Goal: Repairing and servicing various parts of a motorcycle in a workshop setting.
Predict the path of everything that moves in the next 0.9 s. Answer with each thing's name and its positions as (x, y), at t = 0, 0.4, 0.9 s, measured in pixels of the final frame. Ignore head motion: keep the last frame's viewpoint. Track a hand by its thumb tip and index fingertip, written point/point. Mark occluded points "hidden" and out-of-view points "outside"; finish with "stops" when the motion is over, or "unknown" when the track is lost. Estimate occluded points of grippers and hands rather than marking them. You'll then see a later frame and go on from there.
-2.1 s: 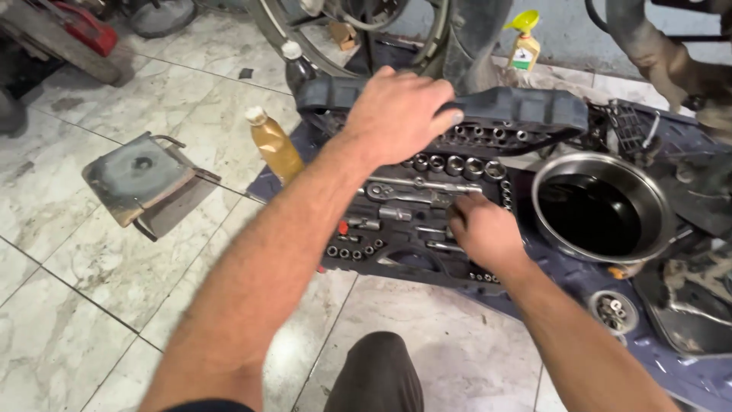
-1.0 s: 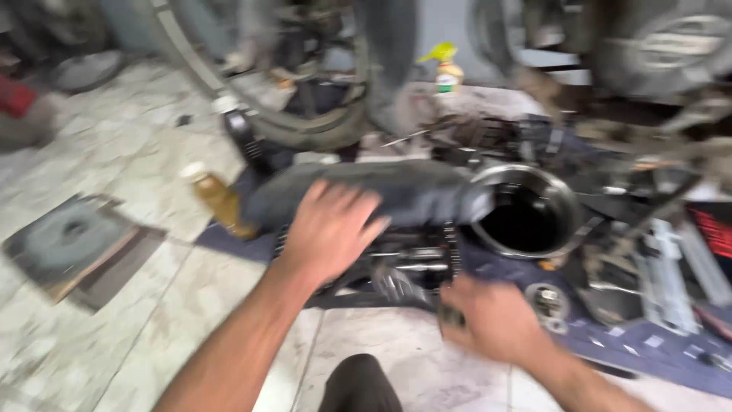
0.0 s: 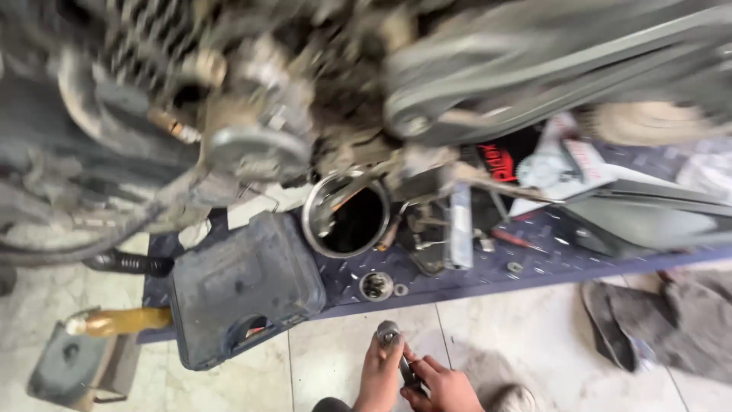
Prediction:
ratchet wrench with black grip: (404, 366) (400, 348) (555, 384)
left hand: (399, 340)/(401, 336) (417, 357)/(393, 357) (585, 385)/(540, 374)
right hand: (408, 394)/(411, 369) outside unknown

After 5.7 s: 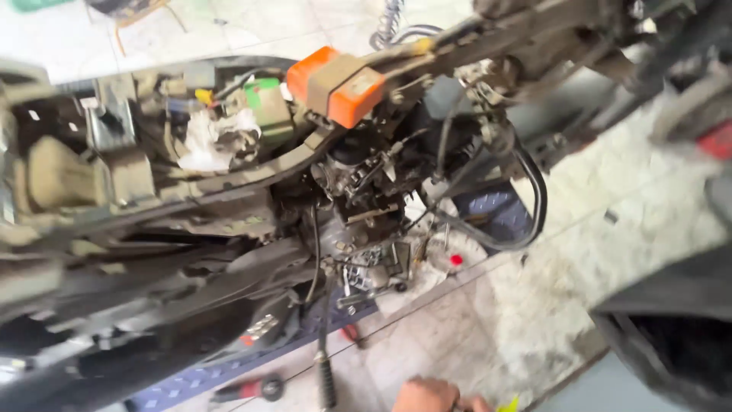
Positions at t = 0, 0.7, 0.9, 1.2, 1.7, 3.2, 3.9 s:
long chrome socket: hidden (555, 269) (560, 223) (515, 206) (495, 192) hidden hidden
left hand: (454, 403)/(449, 395) (519, 243)/(509, 209) (508, 229)/(499, 216) (483, 220)/(489, 200) (472, 209)/(477, 190) (462, 213)/(460, 205) (544, 293)/(543, 278)

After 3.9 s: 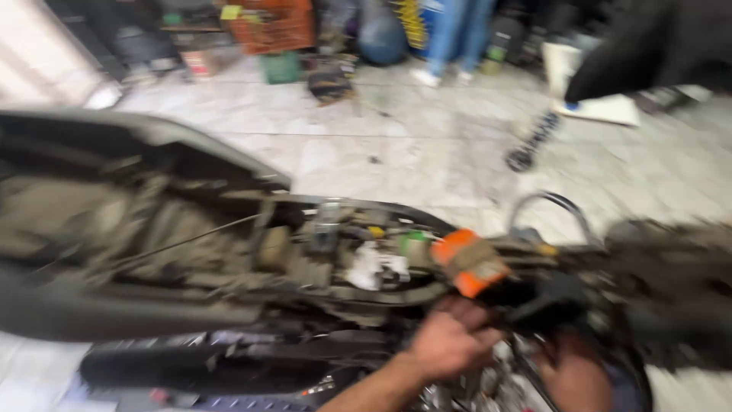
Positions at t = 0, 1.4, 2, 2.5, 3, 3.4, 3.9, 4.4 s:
long chrome socket: hidden (534, 271) (532, 268) (532, 263) (532, 263) (522, 262) (533, 258) (532, 263)
left hand: (488, 369)/(495, 356) (492, 287)/(511, 275) (487, 282)/(507, 271) (487, 280)/(504, 268) (488, 277)/(507, 264) (481, 285)/(500, 271) (485, 278)/(503, 266) (490, 284)/(509, 269)
right hand: (545, 362)/(564, 354) (531, 273)/(546, 269) (523, 272)/(542, 267) (528, 264)/(540, 260) (525, 264)/(536, 262) (524, 261)/(520, 265) (527, 263)/(533, 262) (533, 266)/(534, 268)

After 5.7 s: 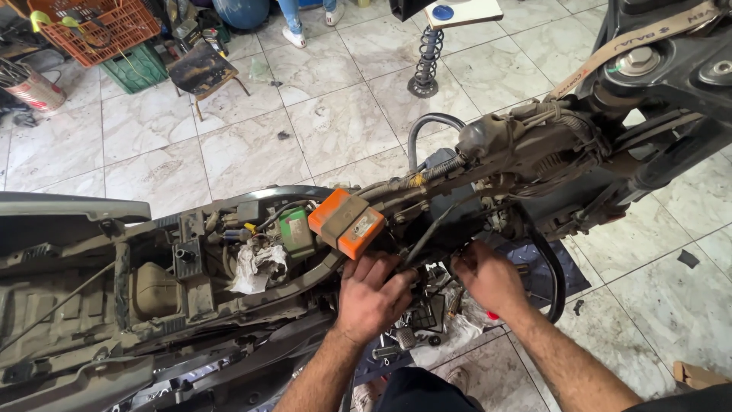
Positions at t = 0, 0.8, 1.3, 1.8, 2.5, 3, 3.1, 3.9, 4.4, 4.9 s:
long chrome socket: (461, 253) (460, 246) (456, 257) (457, 257) (457, 255) (459, 247) (457, 251) (455, 238) hidden hidden
left hand: (404, 292)/(411, 273) (403, 289)/(410, 268) (400, 288)/(406, 271) (400, 290)/(408, 269) (400, 287)/(408, 268) (400, 289)/(407, 268) (400, 289)/(407, 268) (397, 275)/(404, 253) (427, 268)/(442, 241) (436, 256)/(447, 236)
right hand: (458, 260)/(468, 258) (463, 246)/(456, 265) (450, 261)/(463, 255) (450, 263)/(465, 258) (449, 261)/(468, 256) (455, 253)/(459, 260) (452, 257)/(467, 252) (455, 237)/(448, 258) (422, 324)/(420, 329) (434, 348)/(442, 354)

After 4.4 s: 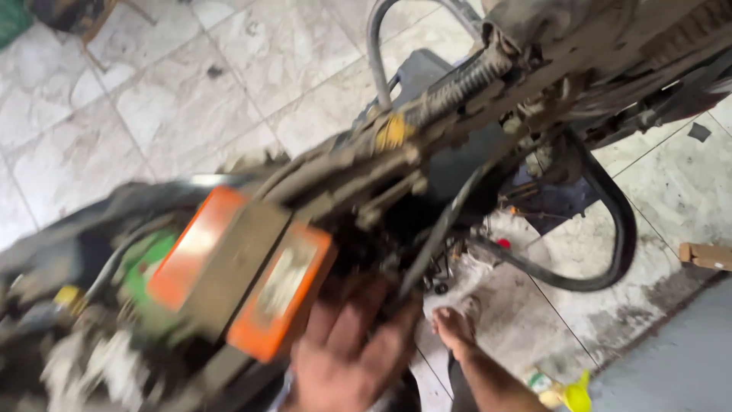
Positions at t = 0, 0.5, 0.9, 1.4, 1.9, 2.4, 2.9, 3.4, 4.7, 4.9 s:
ratchet wrench with black grip: hidden hidden (465, 332) (489, 297) (481, 256) (442, 305) (464, 292) (445, 312) (370, 394) (341, 404)
long chrome socket: hidden hidden hidden (459, 242) (456, 244) (450, 242) (452, 248) (450, 252) (491, 229) (488, 229)
left hand: (402, 329)/(415, 301) (414, 308)/(423, 287) (399, 311)/(409, 283) (389, 296)/(394, 279) (392, 310)/(394, 289) (390, 310)/(392, 286) (393, 309)/(391, 286) (388, 315)/(385, 289) outside/(372, 380) outside/(348, 385)
right hand: (435, 312)/(433, 317) (451, 331)/(460, 337) (461, 337)/(468, 332) (491, 260)/(473, 276) (488, 247)/(473, 259) (475, 251)/(439, 263) (456, 268)/(451, 263) (454, 276)/(437, 286) (483, 240)/(493, 224) (480, 236)/(498, 220)

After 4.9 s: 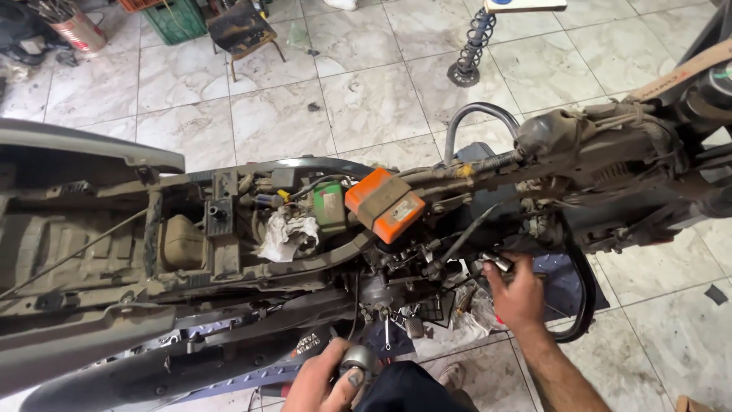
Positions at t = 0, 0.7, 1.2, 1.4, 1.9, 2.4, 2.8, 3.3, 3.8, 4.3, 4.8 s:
ratchet wrench with black grip: (355, 368) (359, 364) (366, 367) (366, 368) (368, 367) (364, 370) (365, 370) (370, 372) (369, 371) (357, 376) (380, 352)
long chrome socket: (496, 261) (489, 245) (487, 252) (490, 249) (488, 256) (482, 257) (474, 249) (490, 269) (488, 255) (482, 258) (464, 258)
left hand: (359, 379)/(360, 356) (361, 374)/(360, 350) (368, 377)/(368, 352) (367, 379)/(366, 353) (368, 378)/(367, 355) (363, 382)/(364, 356) (362, 378)/(365, 352) (371, 382)/(371, 361) (369, 383)/(373, 352) (357, 386)/(360, 360) (388, 366)/(382, 347)
right hand: (488, 265)/(505, 256) (488, 272)/(486, 240) (485, 271)/(487, 247) (497, 269)/(492, 249) (492, 263)/(493, 252) (475, 260)/(494, 255) (478, 255)/(479, 256) (490, 286)/(489, 262) (478, 254)/(492, 243) (474, 259)/(494, 252) (464, 266)/(467, 273)

